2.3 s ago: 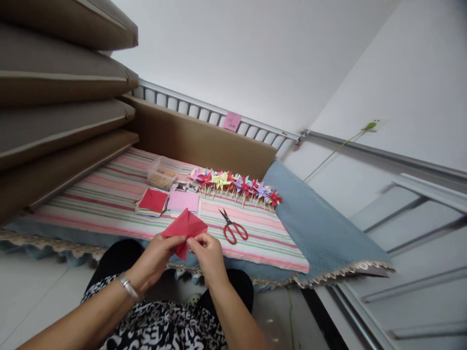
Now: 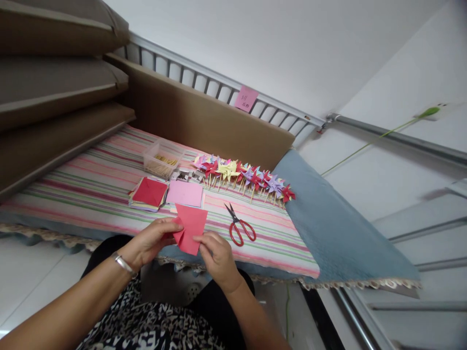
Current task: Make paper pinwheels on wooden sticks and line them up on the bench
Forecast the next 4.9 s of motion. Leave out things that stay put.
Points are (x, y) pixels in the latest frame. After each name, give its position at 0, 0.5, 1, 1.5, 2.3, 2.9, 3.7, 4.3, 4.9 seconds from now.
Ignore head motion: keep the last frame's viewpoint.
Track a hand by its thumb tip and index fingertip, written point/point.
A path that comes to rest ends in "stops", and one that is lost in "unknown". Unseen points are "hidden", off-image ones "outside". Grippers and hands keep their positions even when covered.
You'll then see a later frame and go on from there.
red paper pinwheel: (189, 229) (191, 228) (192, 232) (191, 236) (189, 238) (193, 256) (190, 247) (186, 247) (187, 250)
right hand: (201, 244)/(190, 238) (192, 234)/(190, 236) (191, 236)/(196, 238) (189, 238)/(195, 240) (193, 242)/(197, 237) (193, 258)/(193, 217) (190, 245)/(205, 214) (205, 262)/(189, 257) (190, 251)/(188, 256)

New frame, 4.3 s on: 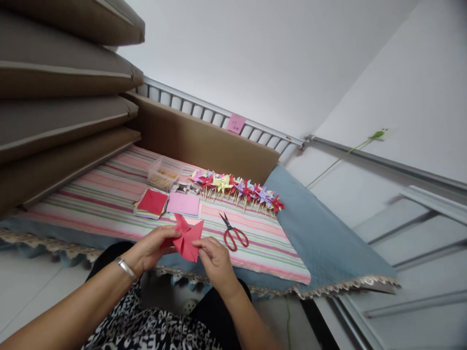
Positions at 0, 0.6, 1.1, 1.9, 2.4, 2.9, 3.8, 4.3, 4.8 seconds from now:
red paper pinwheel: (187, 237) (188, 239) (188, 237) (179, 233) (194, 245) (191, 227) (176, 197) (175, 197) (150, 177)
left hand: (183, 233)/(182, 233) (189, 238)/(180, 241) (189, 238)/(180, 242) (179, 231)/(172, 237) (194, 241)/(189, 244) (192, 225)/(184, 226) (177, 195)/(176, 198) (175, 195)/(172, 199) (151, 177)/(148, 177)
right hand: (201, 249)/(189, 244) (189, 241)/(188, 246) (188, 239)/(189, 246) (200, 227)/(197, 229) (201, 236)/(197, 237) (193, 221)/(194, 224) (176, 198)/(176, 199) (172, 197)/(174, 199) (186, 190)/(183, 191)

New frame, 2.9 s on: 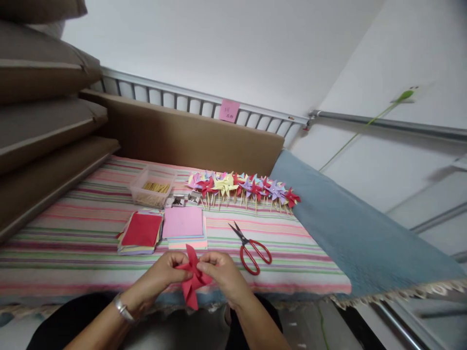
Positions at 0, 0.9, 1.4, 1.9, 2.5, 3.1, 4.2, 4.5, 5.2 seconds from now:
red paper pinwheel: (194, 275) (169, 223) (167, 223) (129, 202) (129, 204) hidden hidden hidden (128, 208)
left hand: (195, 273)/(184, 276) (169, 221)/(169, 225) (166, 222)/(163, 227) (129, 203)/(126, 202) (128, 202)/(128, 202) unknown
right hand: (196, 264)/(198, 267) (168, 225)/(169, 224) (164, 225)/(167, 225) (182, 204)/(179, 205) (175, 204)/(179, 201) (176, 204)/(179, 202) unknown

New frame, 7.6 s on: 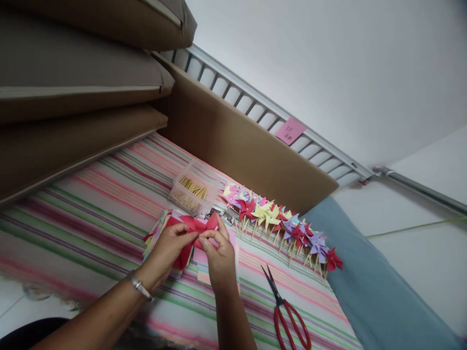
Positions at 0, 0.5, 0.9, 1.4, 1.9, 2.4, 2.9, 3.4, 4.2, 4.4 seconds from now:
left hand: (200, 232)/(188, 240) (202, 233)/(195, 239) (201, 233)/(195, 240) (202, 236)/(195, 240) (202, 235)/(194, 240) (205, 236)/(195, 240) (205, 237)/(203, 236) (204, 236)/(201, 235) (203, 235)/(199, 236) (202, 235)/(195, 237)

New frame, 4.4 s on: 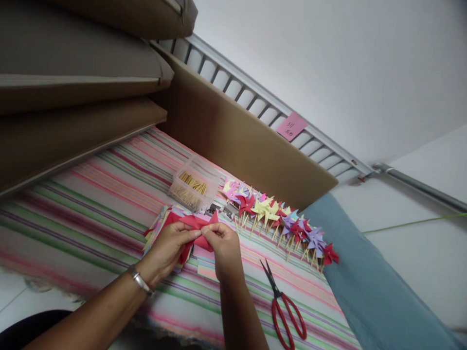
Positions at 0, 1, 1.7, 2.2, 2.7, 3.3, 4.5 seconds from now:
red paper pinwheel: (201, 228) (200, 228) (203, 230) (198, 226) (184, 208) (151, 187) (199, 228)
left hand: (203, 230)/(196, 232) (203, 228)/(199, 228) (206, 231)/(205, 229) (200, 223)/(199, 219) (184, 207)/(182, 202) (149, 188)/(148, 177) (193, 224)/(200, 227)
right hand: (203, 227)/(204, 231) (205, 229)/(204, 225) (208, 231)/(207, 234) (217, 229)/(218, 221) (212, 239)/(212, 232) (186, 182)/(186, 181) (208, 210)/(208, 214)

